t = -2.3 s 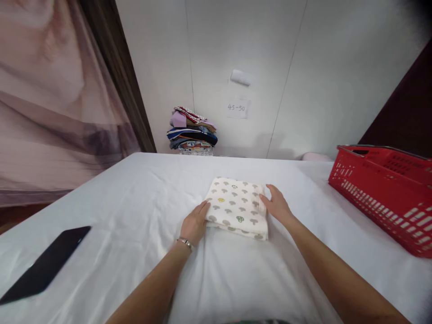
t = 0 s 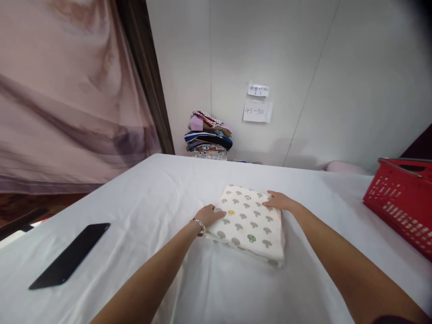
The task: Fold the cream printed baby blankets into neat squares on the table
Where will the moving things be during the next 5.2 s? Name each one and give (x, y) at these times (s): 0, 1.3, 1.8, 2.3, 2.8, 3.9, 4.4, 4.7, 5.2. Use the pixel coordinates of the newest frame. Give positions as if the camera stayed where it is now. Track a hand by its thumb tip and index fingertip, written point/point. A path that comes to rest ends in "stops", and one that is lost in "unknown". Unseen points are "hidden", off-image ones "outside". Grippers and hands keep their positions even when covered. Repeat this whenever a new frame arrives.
cream mushroom-print baby blanket: (248, 220) (231, 201) stops
left hand: (224, 212)/(217, 211) (249, 221)/(250, 213) (248, 215)/(248, 209) (253, 215)/(250, 210) (252, 211)/(249, 212) (254, 211)/(248, 216) (251, 205)/(245, 213) (253, 209)/(250, 211) (254, 209)/(249, 219)
right hand: (264, 203)/(266, 191) (265, 222)/(262, 218) (264, 217)/(264, 213) (269, 213)/(269, 207) (262, 209)/(262, 213) (262, 207)/(255, 214) (262, 214)/(261, 216) stops

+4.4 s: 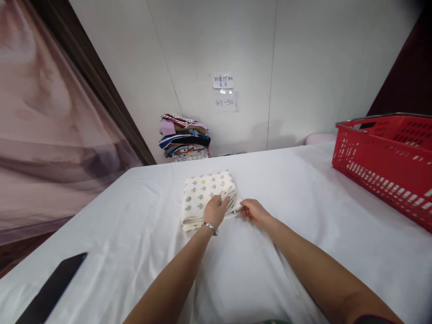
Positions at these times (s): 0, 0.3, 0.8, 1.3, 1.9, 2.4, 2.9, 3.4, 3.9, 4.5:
left hand: (227, 198)/(223, 206) (229, 201)/(228, 204) (230, 200)/(227, 211) (234, 204)/(230, 210) (230, 208)/(234, 206) (218, 211)/(223, 208) (190, 222)/(193, 216) (191, 226)/(186, 216) (183, 228)/(185, 223) (201, 203)/(196, 194)
right hand: (240, 203)/(240, 206) (240, 201)/(239, 205) (239, 202)/(239, 206) (235, 202)/(238, 207) (239, 206)/(240, 208) (237, 205)/(240, 210) (237, 207)/(241, 210) (239, 206)/(241, 209) (237, 209)/(241, 212) (219, 193)/(222, 184)

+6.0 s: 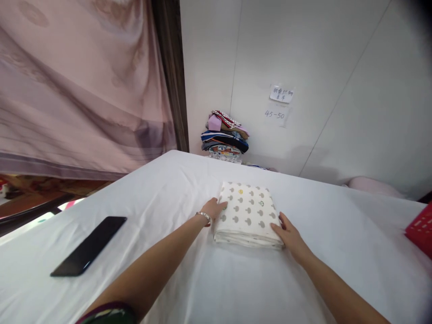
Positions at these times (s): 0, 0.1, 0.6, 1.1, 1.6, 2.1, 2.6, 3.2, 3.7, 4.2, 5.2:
cream mushroom-print baby blanket: (247, 212) (248, 212) (279, 243) (281, 248) (264, 255) (264, 257) (265, 258) (265, 255) (266, 254) (266, 253) (266, 256)
left hand: (227, 203)/(219, 203) (228, 207)/(220, 209) (284, 293)/(281, 298) (254, 218)/(246, 209) (235, 238)/(227, 226) (257, 214)/(255, 209) (262, 215)/(258, 214) (260, 211)/(255, 213) (255, 208)/(249, 212) (254, 226)/(248, 211) (241, 255)/(238, 238)
right hand: (273, 221)/(281, 212) (275, 223)/(283, 216) (307, 220)/(306, 208) (311, 224)/(316, 219) (296, 226)/(297, 209) (293, 224)/(291, 218) (291, 220)/(288, 213) (287, 220)/(285, 221) (285, 217)/(286, 224) (273, 231)/(274, 216) (303, 279)/(295, 262)

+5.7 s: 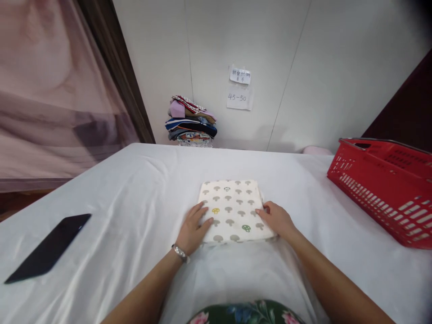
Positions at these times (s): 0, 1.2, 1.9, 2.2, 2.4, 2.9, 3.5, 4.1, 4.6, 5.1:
left hand: (210, 219)/(208, 209) (209, 219)/(208, 209) (209, 219)/(208, 209) (209, 219)/(208, 208) (209, 219)/(208, 209) (210, 220)/(208, 209) (211, 222)/(211, 208) (216, 232)/(219, 214) stops
right hand: (259, 210)/(264, 212) (257, 205)/(261, 207) (259, 202)/(263, 204) (258, 204)/(262, 204) (258, 204)/(262, 205) (261, 201)/(262, 200) (262, 204)/(262, 196) stops

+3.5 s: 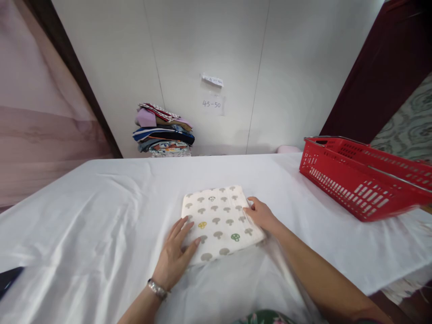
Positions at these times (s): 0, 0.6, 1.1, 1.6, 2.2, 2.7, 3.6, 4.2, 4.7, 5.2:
left hand: (197, 241)/(195, 224) (203, 251)/(204, 230) (202, 251)/(204, 230) (202, 251)/(204, 231) (202, 251)/(204, 230) (203, 252)/(204, 231) (205, 255)/(207, 232) (207, 257)/(209, 234) stops
right hand: (247, 209)/(247, 200) (252, 210)/(249, 202) (249, 209)/(249, 198) (250, 209)/(249, 201) (248, 207)/(251, 208) (244, 200)/(247, 202) (246, 199)/(246, 199) (250, 208)/(250, 199) (224, 215)/(227, 197) (224, 207)/(230, 192)

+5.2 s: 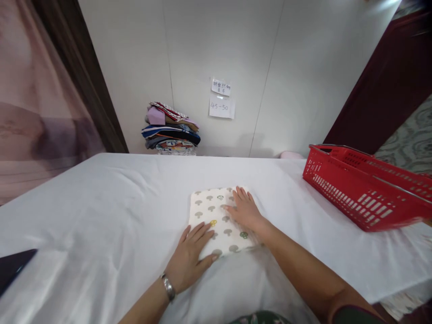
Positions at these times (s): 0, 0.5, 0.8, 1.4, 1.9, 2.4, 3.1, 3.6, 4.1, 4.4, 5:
left hand: (213, 255)/(216, 233) (211, 253)/(213, 232) (211, 251)/(208, 228) (215, 203)/(206, 194) (215, 205)/(206, 195) (207, 233)/(203, 211) (197, 257)/(205, 236) (216, 252)/(214, 226) (218, 250)/(216, 224) (219, 232)/(214, 214) (204, 216)/(196, 206)
right hand: (228, 206)/(235, 192) (233, 203)/(239, 192) (232, 216)/(237, 202) (232, 216)/(236, 203) (230, 197)/(236, 187) (249, 218)/(245, 202) (270, 236)/(255, 228) (273, 245)/(256, 227) (241, 230)/(240, 212) (237, 217)/(239, 201) (249, 210)/(253, 198)

